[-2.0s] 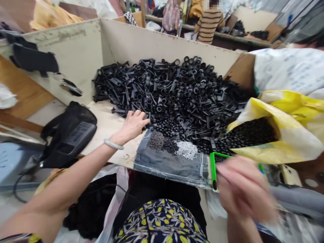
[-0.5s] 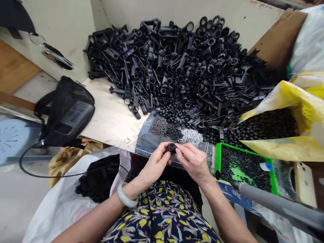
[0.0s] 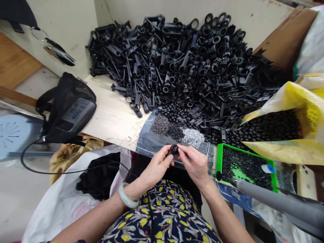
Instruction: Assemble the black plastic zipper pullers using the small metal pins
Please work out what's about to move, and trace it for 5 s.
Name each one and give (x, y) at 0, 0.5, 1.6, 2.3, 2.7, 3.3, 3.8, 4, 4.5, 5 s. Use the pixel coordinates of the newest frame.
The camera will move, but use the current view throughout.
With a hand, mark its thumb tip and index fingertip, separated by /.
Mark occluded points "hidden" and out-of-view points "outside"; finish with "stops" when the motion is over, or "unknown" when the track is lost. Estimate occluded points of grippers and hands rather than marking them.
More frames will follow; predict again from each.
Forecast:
black plastic ring-ended lever: (171, 153) (170, 156) (149, 178) (156, 160) (156, 158) (157, 139) (150, 144) (151, 144) (150, 142) (150, 148)
black round plastic insert: (174, 149) (173, 151) (157, 167) (159, 156) (158, 153) (159, 138) (150, 143) stops
small metal pin: hidden hidden hidden hidden hidden hidden hidden (172, 141) (161, 138) (162, 143)
left hand: (175, 156)/(178, 149) (177, 158)/(177, 151) (160, 170)/(163, 169) (164, 165)/(163, 160) (164, 164)/(163, 160) (159, 138)/(160, 138) (162, 143)/(160, 146) (162, 144)/(160, 146) (161, 142)/(158, 145) (162, 142)/(158, 148)
right hand: (181, 151)/(176, 147) (180, 154)/(175, 150) (168, 176)/(157, 174) (162, 160)/(159, 151) (162, 160)/(158, 151) (184, 150)/(180, 150) (178, 142)/(176, 142) (174, 142)/(172, 143) (164, 139)/(161, 140) (166, 145)/(162, 143)

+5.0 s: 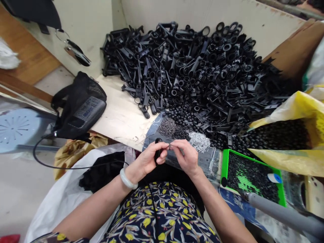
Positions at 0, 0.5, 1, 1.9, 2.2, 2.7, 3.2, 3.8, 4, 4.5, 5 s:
black plastic ring-ended lever: (158, 149) (156, 148) (150, 148) (163, 160) (163, 160) (163, 161) (163, 161) (165, 163) (165, 164) stops
black round plastic insert: (158, 142) (155, 140) (148, 141) (163, 153) (162, 154) (163, 157) (163, 158) (164, 154) (164, 154) (166, 155) (167, 154)
small metal pin: (169, 145) (173, 140) (174, 145) (177, 154) (176, 155) (175, 159) (177, 160) (178, 156) (177, 155) (178, 156) (181, 156)
left hand: (170, 144)/(166, 150) (170, 142)/(167, 144) (162, 140)/(159, 143) (177, 154)/(173, 157) (176, 154)/(173, 157) (178, 160)/(174, 163) (178, 160)/(176, 164) (179, 156)/(175, 159) (178, 155)/(174, 159) (180, 157)/(176, 159) (172, 163)/(173, 155)
right hand: (174, 147)/(170, 145) (176, 142)/(175, 141) (177, 153)/(175, 153) (181, 156)/(179, 155) (181, 156)/(178, 156) (179, 161)/(176, 161) (180, 160)/(177, 160) (181, 159)/(179, 155) (180, 160)/(177, 156) (181, 160)/(179, 156) (184, 160)/(182, 158)

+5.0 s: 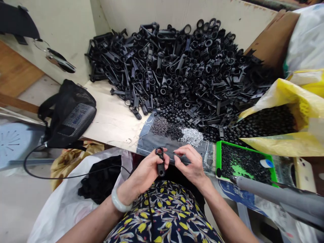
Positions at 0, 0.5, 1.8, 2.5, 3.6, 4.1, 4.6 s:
black plastic ring-ended lever: (160, 163) (161, 157) (161, 155) (161, 154) (159, 157) (161, 152) (165, 146)
black round plastic insert: (159, 152) (162, 148) (163, 148) (162, 147) (161, 148) (161, 144) (164, 140)
small metal pin: (174, 153) (166, 156) hidden hidden hidden hidden hidden
left hand: (165, 160)/(166, 152) (168, 164)/(168, 155) (166, 163)/(168, 159) (167, 162)/(165, 158) (166, 161)/(165, 157) (163, 161)/(168, 148) (168, 151)/(170, 143)
right hand: (177, 156)/(175, 154) (169, 159)/(166, 158) (168, 155)/(167, 157) (166, 155)/(166, 158) (165, 162)/(163, 160) (193, 112)/(192, 113) (169, 158)/(165, 152)

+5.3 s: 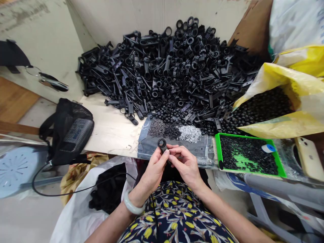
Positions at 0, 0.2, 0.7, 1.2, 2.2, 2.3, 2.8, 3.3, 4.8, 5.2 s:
black plastic ring-ended lever: (165, 151) (164, 150) (163, 151) (158, 152) (173, 149) (173, 151) (173, 151) (172, 154) hidden hidden
black round plastic insert: (162, 143) (162, 144) (158, 146) (152, 149) hidden hidden hidden hidden hidden hidden
black plastic mating lever: (167, 153) (166, 152) (164, 152) (159, 154) (174, 148) (173, 151) (173, 151) hidden hidden hidden
grey electric screwdriver: (289, 189) (289, 189) (289, 189) (289, 189) (289, 189) (289, 189) (289, 189) (289, 189) (289, 189) (233, 161)
left hand: (171, 150)/(173, 146) (170, 149)/(172, 147) (165, 151)/(168, 146) (160, 156)/(158, 149) (177, 131)/(180, 127) (177, 142)/(179, 137) (169, 153)/(169, 148) (179, 154)/(180, 150) (178, 153)/(179, 154) (179, 153)/(179, 154)
right hand: (169, 156)/(168, 154) (169, 156)/(171, 157) (163, 160)/(161, 162) (169, 155)/(161, 150) (182, 152)/(179, 146) (192, 147)/(188, 144) (190, 142)/(189, 145) (187, 147)/(187, 149) (269, 197)/(273, 194) (211, 151)/(212, 147)

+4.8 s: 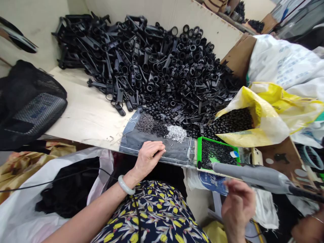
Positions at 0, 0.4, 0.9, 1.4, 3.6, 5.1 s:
grey electric screwdriver: (253, 177) (220, 154) (203, 147) (200, 146) (245, 185) (245, 185)
left hand: (165, 150)/(165, 151) (165, 150)/(165, 151) (165, 150)/(165, 151) (165, 150)/(166, 151) (107, 100)/(123, 106) (158, 153)/(152, 146)
right hand: (233, 191)/(236, 188) (200, 149)/(199, 146) (182, 142)/(183, 140) (181, 142)/(181, 141) (209, 142)/(211, 136) (157, 153)/(156, 143)

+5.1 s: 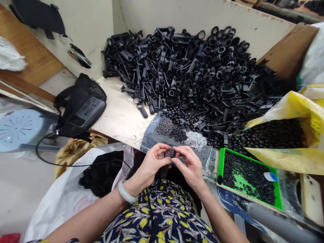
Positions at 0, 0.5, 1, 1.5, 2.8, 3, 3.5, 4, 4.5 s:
black plastic ring-ended lever: (165, 164) (161, 167) (161, 168) (164, 162) (162, 157) (161, 163) (167, 159) (165, 158) (159, 148)
black round plastic insert: (172, 153) (171, 156) (170, 157) (168, 157) (166, 155) (165, 160) (170, 155) (168, 153) (162, 145)
left hand: (175, 159)/(169, 150) (169, 164)/(165, 147) (169, 162)/(171, 150) (168, 168)/(174, 155) (165, 161)/(168, 150) (162, 165)/(164, 152) (174, 164)/(171, 161) (173, 162)/(168, 160) (166, 151)/(163, 150)
right hand: (174, 159)/(174, 149) (173, 161)/(174, 152) (171, 162)/(172, 154) (170, 161)/(171, 154) (170, 157)/(166, 154) (167, 163)/(165, 156) (174, 154)/(169, 150) (170, 155)/(167, 149) (171, 157)/(171, 144)

